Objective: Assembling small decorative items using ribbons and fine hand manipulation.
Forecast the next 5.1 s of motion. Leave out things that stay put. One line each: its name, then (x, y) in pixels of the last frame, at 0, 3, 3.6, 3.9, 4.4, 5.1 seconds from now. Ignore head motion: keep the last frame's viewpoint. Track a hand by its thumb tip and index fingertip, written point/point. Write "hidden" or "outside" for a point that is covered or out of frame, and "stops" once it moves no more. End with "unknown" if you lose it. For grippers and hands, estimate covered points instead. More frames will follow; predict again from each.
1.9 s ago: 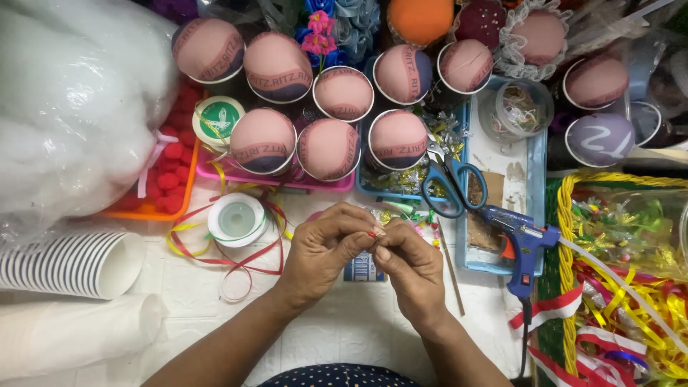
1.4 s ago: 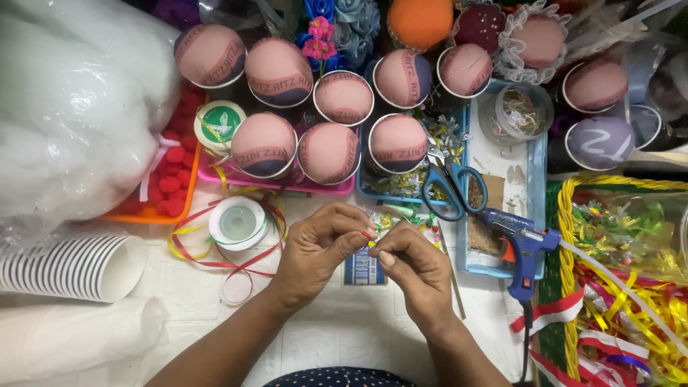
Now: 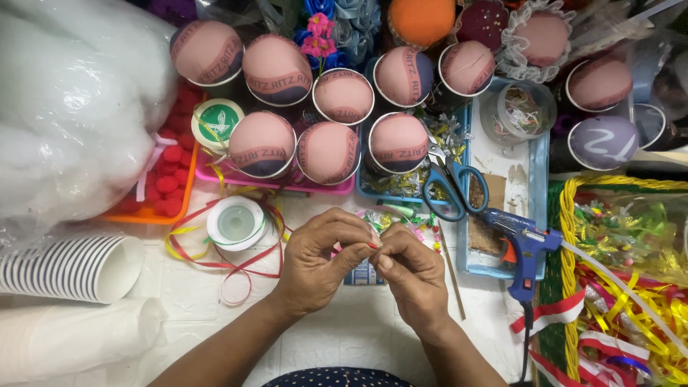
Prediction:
left hand: (371, 247)/(375, 245) (369, 233)/(376, 242) (367, 242)/(373, 249) stops
right hand: (380, 259)/(377, 262) outside (390, 261)/(380, 256) (389, 255)/(389, 266) (385, 254)/(386, 265) (385, 249)/(386, 257)

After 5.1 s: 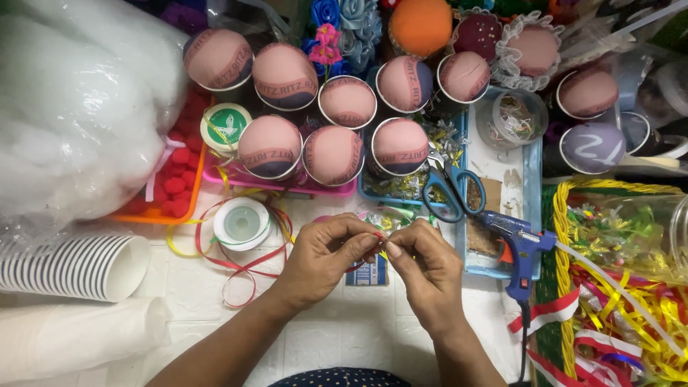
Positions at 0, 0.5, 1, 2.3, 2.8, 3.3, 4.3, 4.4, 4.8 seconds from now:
right hand: (389, 245)/(389, 254) (389, 245)/(388, 252) (389, 245)/(389, 252) (388, 234)/(384, 241) (395, 234)/(382, 240) (396, 240)/(388, 247) stops

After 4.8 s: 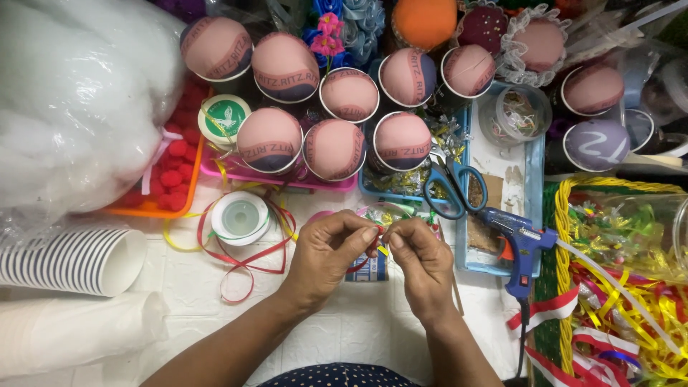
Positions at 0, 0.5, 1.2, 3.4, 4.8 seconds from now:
left hand: (374, 231)/(379, 237) (374, 233)/(378, 236) (374, 233)/(380, 235) (369, 228)/(376, 225) (364, 227)/(371, 225)
right hand: (394, 237)/(386, 244) (392, 237)/(386, 245) (393, 229)/(388, 208) (599, 378)/(583, 381) (404, 241)/(387, 221)

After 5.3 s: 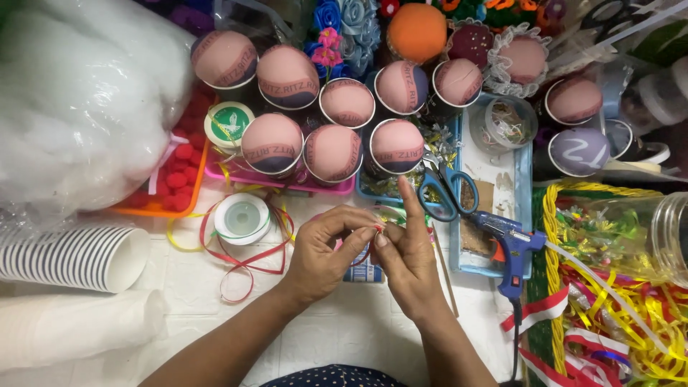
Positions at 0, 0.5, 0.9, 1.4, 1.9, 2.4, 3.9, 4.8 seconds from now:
small red and yellow ribbon decoration: (378, 228) (372, 225) (373, 226) (374, 226) (376, 230) (376, 227) (363, 218) (352, 209)
sewing needle with thread: hidden (393, 221) (383, 236) (384, 236) (383, 230) (395, 227) (411, 236) hidden
left hand: (371, 230)/(378, 230) (366, 225)/(372, 222) (366, 225)/(371, 220) (365, 225)/(372, 221) (367, 229)/(373, 224) (367, 227)/(374, 225) (353, 215)/(361, 215) (336, 196)/(344, 194)
right hand: (377, 236)/(401, 181) (398, 227)/(391, 238) (394, 236)/(385, 244) (394, 237)/(384, 244) (389, 233)/(382, 243) (402, 228)/(394, 236) (418, 242)/(415, 253) unknown

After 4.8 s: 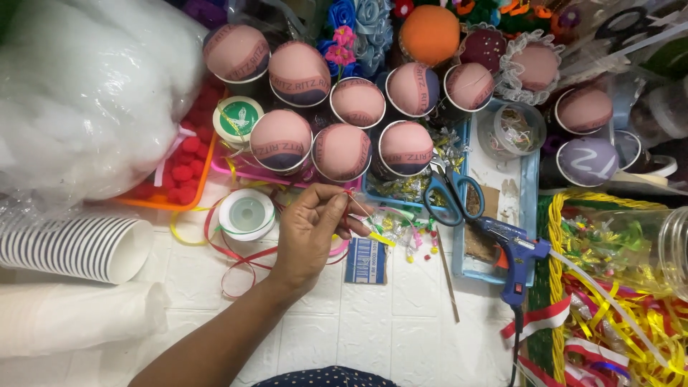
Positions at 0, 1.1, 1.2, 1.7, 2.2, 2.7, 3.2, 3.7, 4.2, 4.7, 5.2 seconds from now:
small red and yellow ribbon decoration: (358, 210) (361, 211) (369, 222) (377, 231) (384, 238) (383, 238) (387, 238) (381, 232) (387, 237) (390, 242) (394, 258)
sewing needle with thread: hidden hidden hidden (394, 243) (391, 246) (389, 246) (404, 237) (414, 244) (393, 249) (403, 234) (407, 233)
left hand: (342, 197)/(350, 195) (355, 209)/(364, 208) (363, 221)/(368, 221) (369, 236)/(377, 230) (375, 238)/(384, 234) (375, 237)/(383, 234) (376, 238)/(386, 235) (372, 230)/(379, 231) (378, 237)/(384, 236) (384, 242)/(388, 239) (388, 259)/(388, 263)

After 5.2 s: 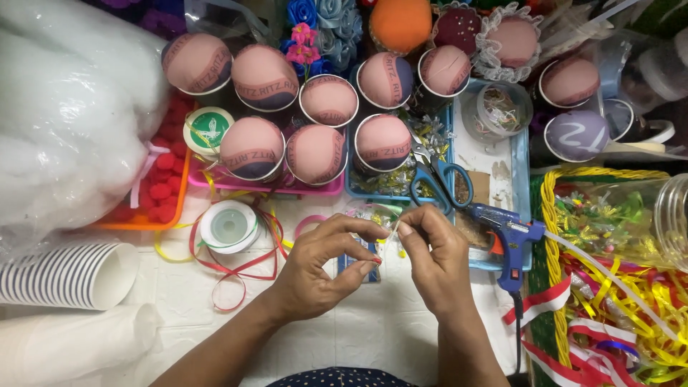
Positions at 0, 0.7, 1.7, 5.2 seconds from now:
small red and yellow ribbon decoration: (376, 259) (377, 266) (378, 269) (340, 224)
left hand: (370, 260)/(371, 265) (370, 267)/(372, 271) (375, 269)/(373, 275) (330, 222)/(345, 224)
right hand: (404, 226)/(400, 237) (406, 228)/(401, 235) (410, 233)/(411, 244) (661, 294)/(661, 296)

